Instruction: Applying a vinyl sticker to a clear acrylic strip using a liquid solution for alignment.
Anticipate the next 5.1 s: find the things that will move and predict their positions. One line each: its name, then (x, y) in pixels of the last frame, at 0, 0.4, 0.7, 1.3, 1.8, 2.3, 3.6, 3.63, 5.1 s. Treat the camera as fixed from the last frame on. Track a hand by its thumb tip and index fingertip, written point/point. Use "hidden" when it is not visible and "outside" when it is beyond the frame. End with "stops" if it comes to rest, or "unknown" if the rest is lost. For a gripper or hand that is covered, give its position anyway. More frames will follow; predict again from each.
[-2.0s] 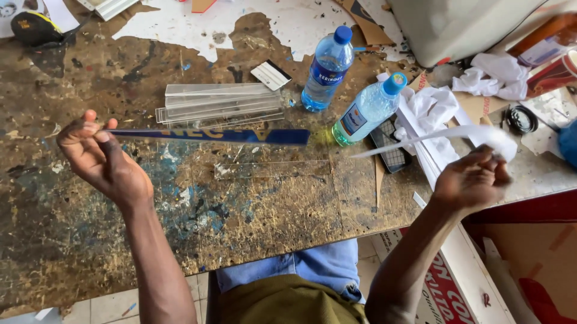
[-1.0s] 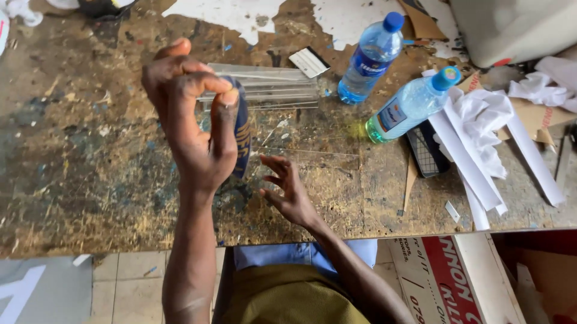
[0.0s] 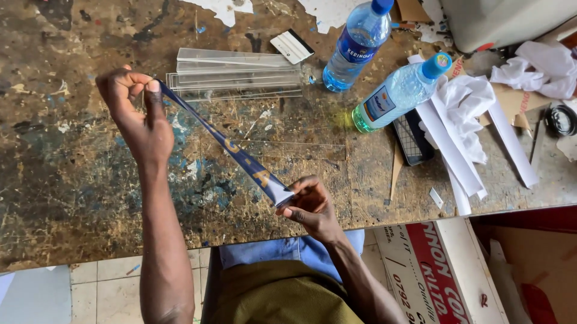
blue vinyl sticker with gold lettering: (221, 140) (231, 137) (249, 128) (235, 120) (210, 129) (212, 134) (288, 149) stops
left hand: (149, 82)/(145, 82) (153, 88)/(149, 91) (161, 96)/(154, 97) (141, 116)/(136, 120) (113, 137)/(107, 140) (107, 152)/(101, 156) (226, 143)/(226, 141) stops
right hand: (286, 212)/(296, 193) (300, 201)/(307, 190) (318, 179)/(332, 161) (305, 155)/(319, 143) (306, 137)/(304, 129) (311, 119)/(306, 109) (348, 155)/(356, 148) stops

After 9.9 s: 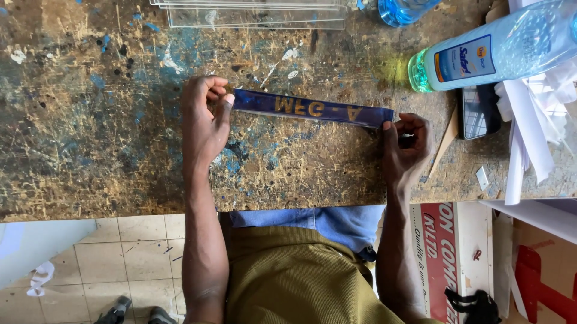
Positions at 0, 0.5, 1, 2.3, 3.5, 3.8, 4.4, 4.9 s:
left hand: (226, 96)/(226, 88) (233, 102)/(235, 94) (232, 101)/(236, 94) (237, 103)/(240, 94) stops

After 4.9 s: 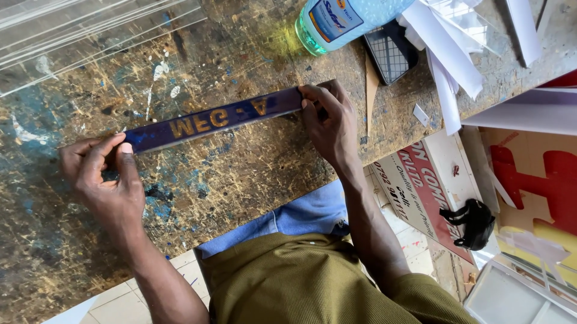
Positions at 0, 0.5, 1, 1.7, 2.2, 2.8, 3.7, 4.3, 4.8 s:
left hand: (123, 146)/(121, 134) (121, 144)/(120, 133) (221, 117)/(224, 115) (237, 121)/(230, 113) (239, 123)/(233, 117) (239, 122)/(234, 117) (232, 119)/(236, 109) (235, 127)/(242, 105) (185, 159)/(171, 135)
right hand: (305, 101)/(300, 90) (308, 102)/(299, 89) (307, 100)/(298, 87) (295, 122)/(289, 115) (282, 142)/(274, 119) (297, 134)/(299, 109) (283, 119)/(281, 91) (263, 133)/(256, 98) (262, 133)/(260, 99)

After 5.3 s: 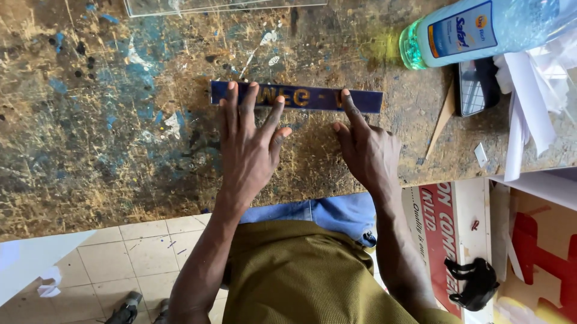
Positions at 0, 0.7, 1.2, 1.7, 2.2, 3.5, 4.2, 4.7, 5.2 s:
blue vinyl sticker with gold lettering: (297, 97) (296, 97) (297, 97) (296, 95) (295, 101) (312, 125) (277, 104) (267, 98) (267, 96)
clear acrylic strip: (297, 98) (297, 98) (297, 98) (297, 98) (295, 102) (309, 124) (273, 104) (263, 98) (263, 96)
left hand: (290, 129)/(282, 102) (280, 124)/(278, 105) (246, 110)/(240, 93) (269, 101)/(258, 72) (270, 102)/(257, 86) (291, 121)/(283, 113) (291, 107)/(284, 98) (267, 106)/(270, 95) (268, 105)/(270, 97)
right hand: (338, 124)/(346, 91) (339, 123)/(345, 91) (351, 126)/(353, 146) (328, 103)/(334, 78) (326, 104)/(334, 93) (357, 141)/(358, 125) (326, 137)/(300, 102) (328, 106)/(352, 72) (332, 94)/(356, 69)

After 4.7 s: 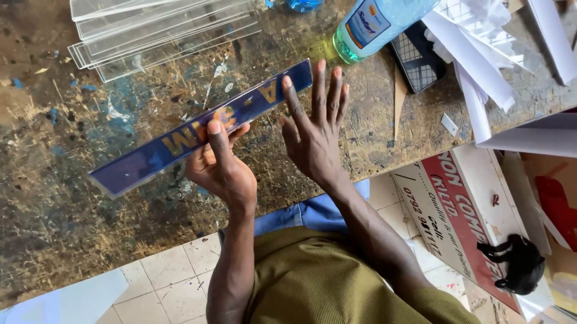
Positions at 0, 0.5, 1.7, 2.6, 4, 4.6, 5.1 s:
blue vinyl sticker with gold lettering: (219, 120) (218, 118) (228, 126) (210, 145) (208, 155) (198, 142) (200, 136)
clear acrylic strip: (219, 121) (218, 119) (227, 127) (210, 146) (207, 155) (198, 143) (199, 137)
left hand: (214, 125)/(219, 116) (213, 124)/(218, 118) (222, 130)/(225, 123) (262, 118)/(248, 110) (257, 118)/(241, 111) (248, 117)/(232, 111) (244, 114)/(230, 106)
right hand: (282, 114)/(289, 81) (286, 104)/(287, 78) (309, 89)/(305, 95) (288, 103)/(287, 105) (294, 113)/(295, 114) (270, 143)/(272, 143) (275, 141)/(278, 141)

